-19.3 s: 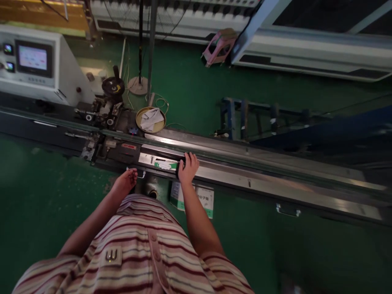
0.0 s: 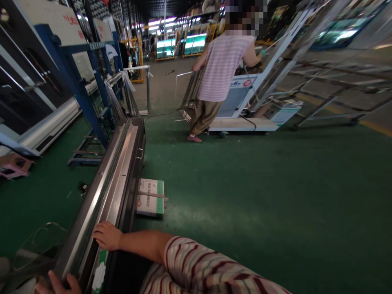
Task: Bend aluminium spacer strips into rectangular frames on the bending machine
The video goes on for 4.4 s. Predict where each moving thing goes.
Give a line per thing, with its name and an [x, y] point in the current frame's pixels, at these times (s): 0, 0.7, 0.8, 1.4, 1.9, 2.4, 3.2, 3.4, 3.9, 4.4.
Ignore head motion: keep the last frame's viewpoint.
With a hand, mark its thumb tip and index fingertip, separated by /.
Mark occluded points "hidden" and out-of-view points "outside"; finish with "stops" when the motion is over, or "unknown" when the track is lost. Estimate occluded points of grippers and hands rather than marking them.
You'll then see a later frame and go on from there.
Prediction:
right hand: [96, 242]/[93, 237] [95, 241]/[92, 237] [95, 241]/[92, 237] [95, 241]/[92, 236] [95, 241]/[91, 238] [94, 256]/[89, 254] [93, 262]/[87, 259] [93, 262]/[87, 260] [93, 261]/[87, 259] [94, 258]/[87, 257]

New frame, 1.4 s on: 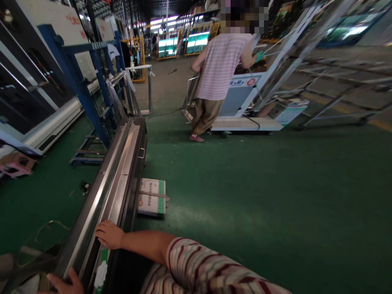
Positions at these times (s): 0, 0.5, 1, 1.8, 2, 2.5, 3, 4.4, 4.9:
right hand: [97, 240]/[94, 235] [97, 240]/[93, 237] [96, 255]/[91, 253] [96, 261]/[90, 258] [96, 261]/[90, 258] [95, 260]/[89, 258] [96, 257]/[89, 255] [102, 261]/[96, 258] [103, 263]/[96, 259]

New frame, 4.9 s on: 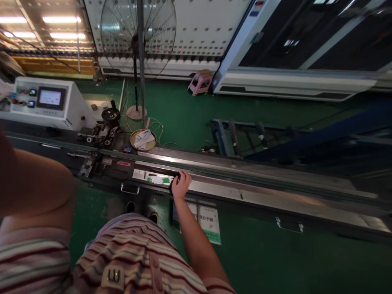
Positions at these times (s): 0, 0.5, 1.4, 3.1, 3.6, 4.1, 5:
bent aluminium spacer frame: hidden hidden hidden outside outside outside [318, 242]
right hand: [178, 177]/[179, 171] [176, 179]/[178, 172] [175, 178]/[177, 172] [204, 196]/[214, 188] outside outside [274, 231]/[264, 225]

